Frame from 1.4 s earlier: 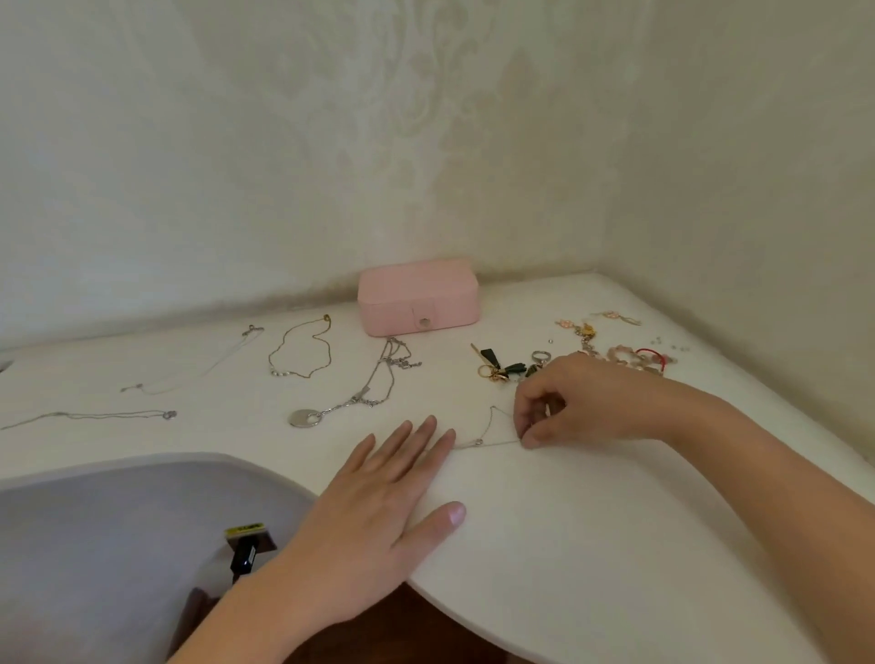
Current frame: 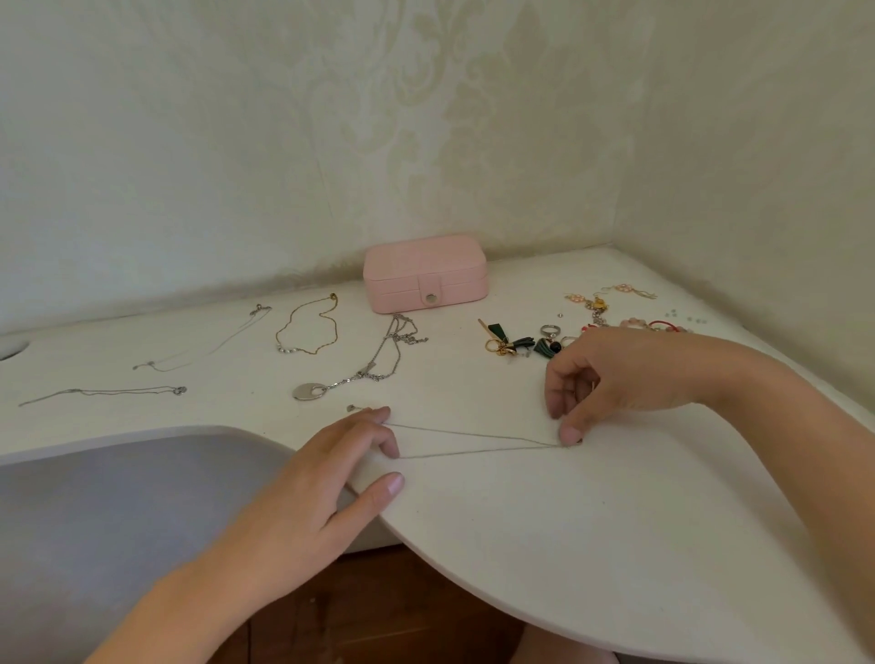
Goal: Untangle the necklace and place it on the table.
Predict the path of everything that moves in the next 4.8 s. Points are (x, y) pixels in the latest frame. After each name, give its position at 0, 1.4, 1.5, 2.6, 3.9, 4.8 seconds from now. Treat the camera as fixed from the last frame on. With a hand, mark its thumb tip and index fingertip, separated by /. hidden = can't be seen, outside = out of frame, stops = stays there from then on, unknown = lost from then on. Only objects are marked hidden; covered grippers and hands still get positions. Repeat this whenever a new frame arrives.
thin silver necklace with leaf pendant: (472, 442) (453, 350) (435, 351) (434, 345) (466, 425) (467, 426)
left hand: (401, 485)/(406, 463) (325, 353)/(349, 352) (323, 314)/(332, 328) (425, 187)/(484, 164) (399, 374)/(427, 369) (518, 339)/(520, 309)
right hand: (552, 444)/(556, 423) (552, 343)/(536, 358) (550, 355)/(526, 366) (524, 392)/(487, 412) (561, 460)/(517, 433) (582, 355)/(567, 357)

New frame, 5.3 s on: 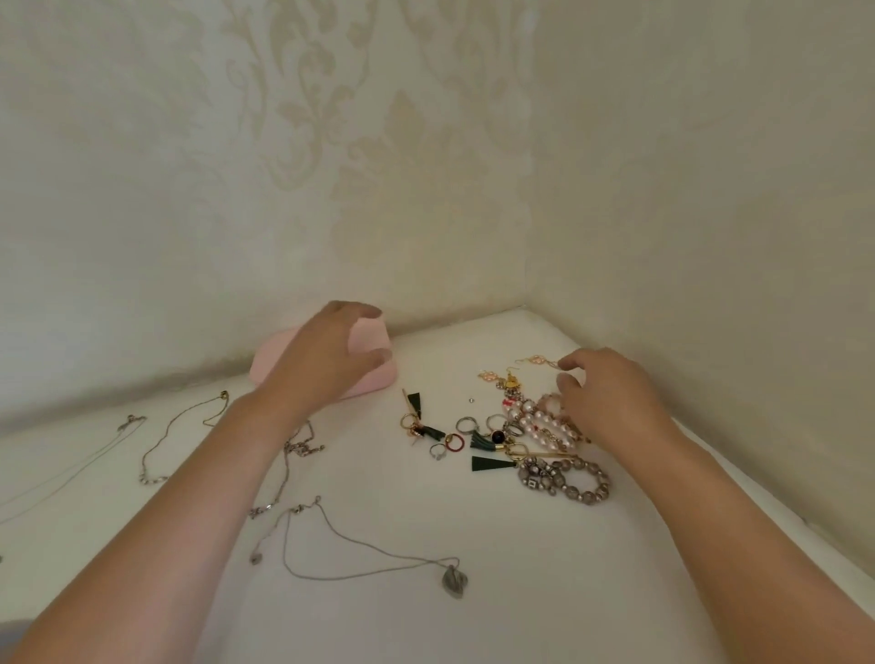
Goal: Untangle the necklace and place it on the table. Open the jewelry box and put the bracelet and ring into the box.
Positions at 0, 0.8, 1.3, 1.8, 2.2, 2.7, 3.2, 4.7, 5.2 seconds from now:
pink jewelry box: (328, 359) (349, 367) (338, 365) (348, 359) (347, 357) (341, 363) (354, 376) stops
left hand: (387, 350)/(381, 307) (353, 413)/(346, 319) (336, 419)/(328, 325) (331, 409)/(325, 322) (350, 396)/(323, 324) (337, 382)/(321, 332) (330, 365)/(307, 320) (335, 419)/(346, 369) (322, 385)/(334, 353)
right hand: (568, 365)/(558, 354) (498, 361)/(490, 347) (342, 398)/(360, 394) (358, 403)/(372, 393) (354, 403)/(367, 394) (350, 369)/(347, 365) (340, 314)/(330, 306) (412, 359)/(413, 356) (410, 343)/(420, 351)

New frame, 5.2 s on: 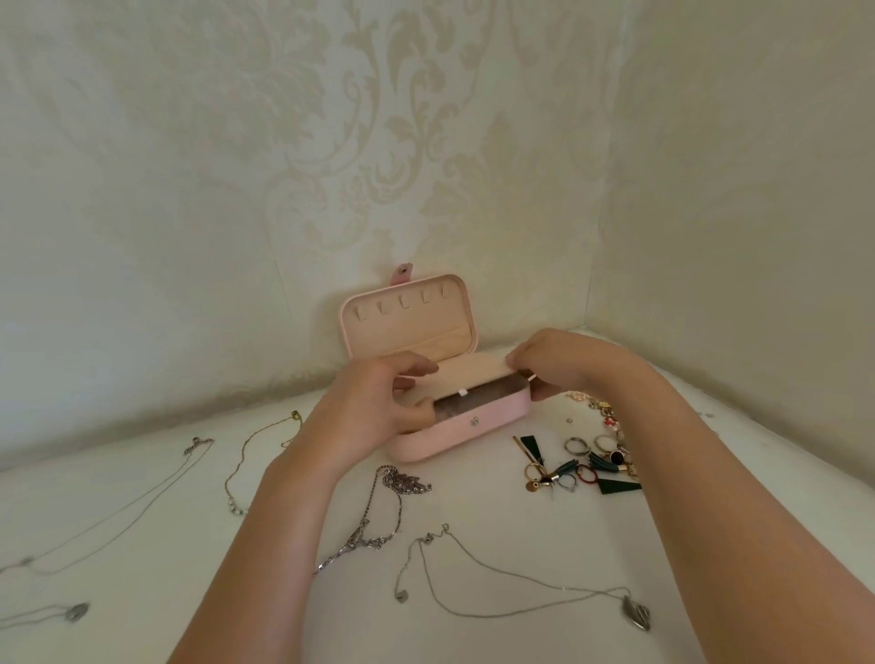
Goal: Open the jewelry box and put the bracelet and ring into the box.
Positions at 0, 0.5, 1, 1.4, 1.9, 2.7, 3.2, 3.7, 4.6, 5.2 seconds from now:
pink jewelry box: (440, 390) (460, 404) stops
pearl bracelet with red charm: (614, 427) (614, 427) (614, 427) (669, 438) (711, 337) (502, 344) (522, 356) (525, 369) (523, 385) (550, 383)
left hand: (432, 403)/(444, 370) (357, 361)/(353, 365) (404, 387)/(404, 365) (455, 388)/(468, 379) (654, 368)/(632, 334) (454, 314)/(478, 330) (472, 335)/(489, 343) (476, 358)/(474, 368) (446, 386)/(461, 379) (461, 369)/(457, 389)
right hand: (508, 361)/(509, 369) (528, 368)/(520, 373) (648, 399)/(621, 396) (638, 477)/(645, 463) (640, 306)/(624, 307) (535, 407)/(530, 420) (536, 404)/(536, 422) (538, 406)/(536, 422) (552, 402)/(539, 404) (675, 520)/(676, 488)

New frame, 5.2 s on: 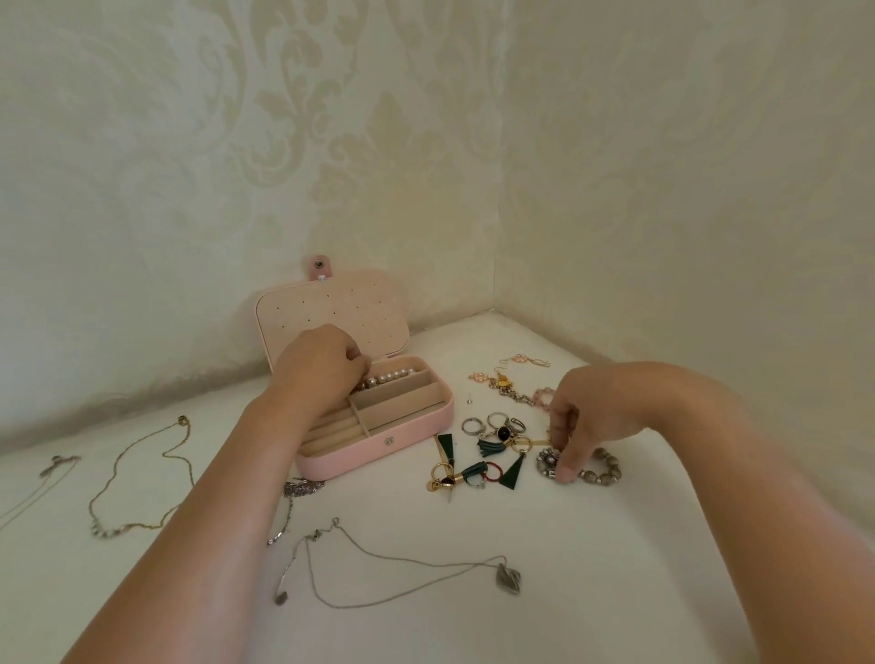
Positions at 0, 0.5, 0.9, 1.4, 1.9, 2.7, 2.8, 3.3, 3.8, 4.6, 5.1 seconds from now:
gray and silver bead bracelet: (580, 465) (517, 420) (484, 337) (411, 396) (408, 409) (399, 423) (400, 424) (410, 426) stops
pale pink bead bracelet: (544, 398) (544, 398) (544, 398) (544, 398) (544, 398) (544, 398) (544, 398) (548, 399) (551, 400) (494, 346) (436, 351)
left hand: (362, 359)/(359, 379) (506, 369)/(503, 361) (477, 342)/(483, 353) (400, 398)/(389, 388) (396, 412)/(390, 404) (385, 413)/(399, 408) (385, 414)/(398, 410) (395, 420)/(399, 412) (412, 370)/(413, 376) (496, 363)/(498, 361) (439, 368)/(445, 361)
right hand: (550, 487)/(554, 457) (514, 392)/(525, 406) (506, 296)/(504, 315) (439, 371)/(441, 377) (438, 381)/(435, 384) (420, 396)/(435, 413) (421, 397)/(436, 414) (472, 373)/(461, 374) (550, 393)/(543, 392) (483, 323)/(480, 314) (422, 333)/(420, 325)

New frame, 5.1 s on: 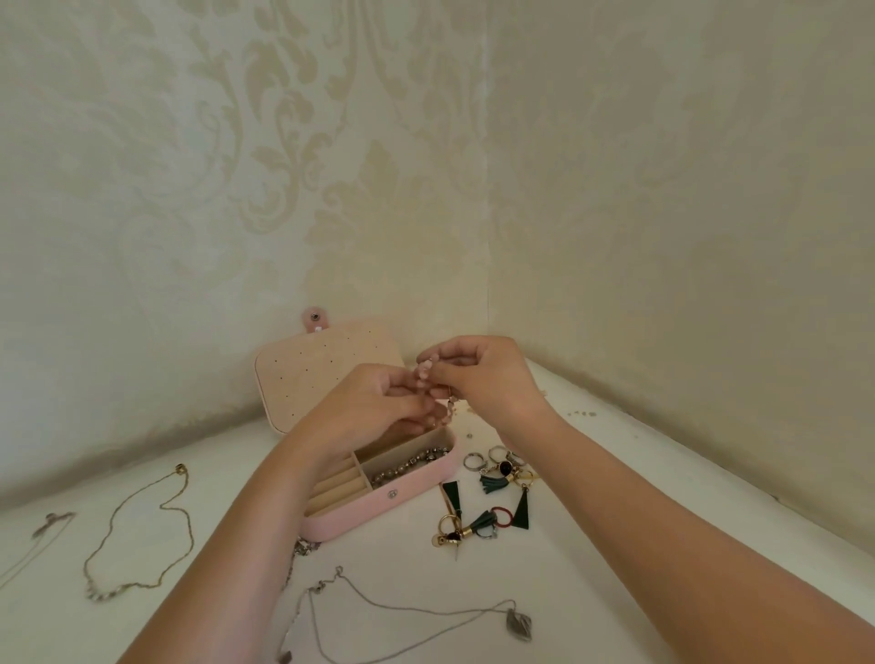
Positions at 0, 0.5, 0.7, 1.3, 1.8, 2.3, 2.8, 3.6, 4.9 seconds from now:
pale pink bead bracelet: (433, 387) (374, 407) (380, 414) hidden hidden hidden hidden hidden hidden
thin metal link bracelet: (514, 425) (514, 425) (514, 425) (514, 425) (523, 429) (492, 395) (419, 375) (406, 436) hidden
red cord bracelet with gold charm: (565, 440) (565, 440) (565, 440) (565, 440) (565, 440) (565, 440) (565, 440) (565, 440) (524, 406)
left hand: (438, 403)/(443, 396) (372, 403)/(368, 400) (383, 413)/(367, 419) (368, 425)/(377, 421) (430, 413)/(435, 416) (456, 387)/(444, 348) (401, 363)/(396, 369) (387, 448)/(373, 442) (443, 393)/(439, 398)
right hand: (420, 369)/(417, 362) (390, 394)/(391, 389) (391, 409)/(394, 402) (464, 375)/(454, 390) (497, 434)/(518, 430) (483, 366)/(485, 371) (442, 376)/(445, 362) (432, 406)/(427, 401) (528, 402)/(532, 389)

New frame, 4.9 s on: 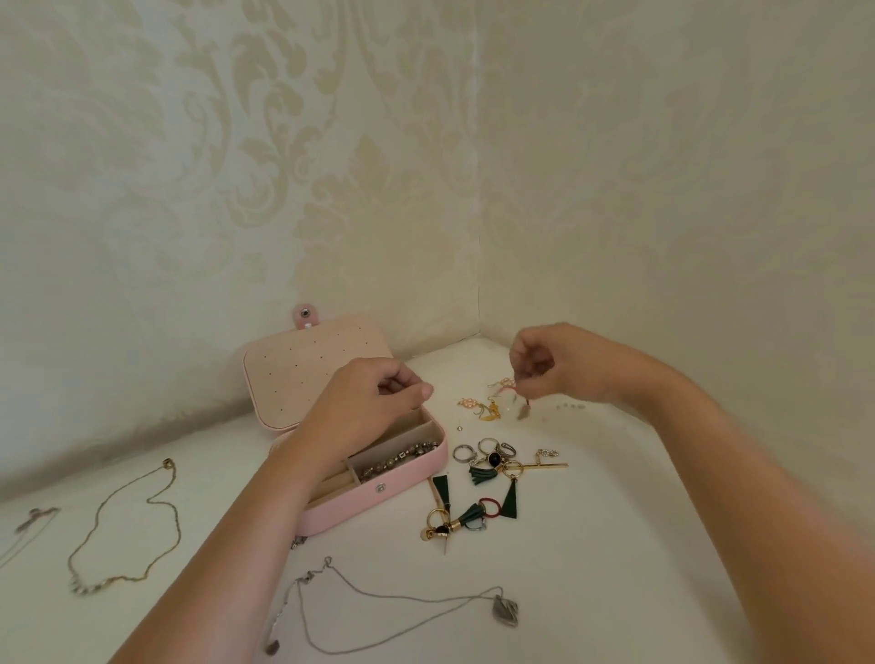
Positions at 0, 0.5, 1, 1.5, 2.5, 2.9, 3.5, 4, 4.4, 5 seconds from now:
red cord bracelet with gold charm: (511, 397) (464, 389) (410, 391) (391, 405) hidden hidden hidden hidden hidden hidden
silver band ring: (463, 453) (463, 453) (463, 453) (463, 453) (463, 453) (463, 451) (424, 409) (331, 411) (316, 425) (315, 434)
left hand: (433, 386)/(428, 392) (467, 384)/(464, 381) (413, 374)/(422, 387) (370, 403)/(367, 406) (380, 424)/(374, 425) (418, 411)/(414, 417) (428, 420)/(414, 410) (336, 403)/(340, 404) (313, 425)/(317, 419) (312, 440)/(321, 428)
right hand: (517, 395)/(521, 382) (459, 383)/(459, 359) (425, 388)/(422, 375) (422, 407)/(406, 404) (453, 457)/(451, 434) (461, 465)/(454, 442) (426, 413)/(417, 401) (423, 407)/(416, 402) (427, 410)/(418, 412) (427, 410)/(417, 411)

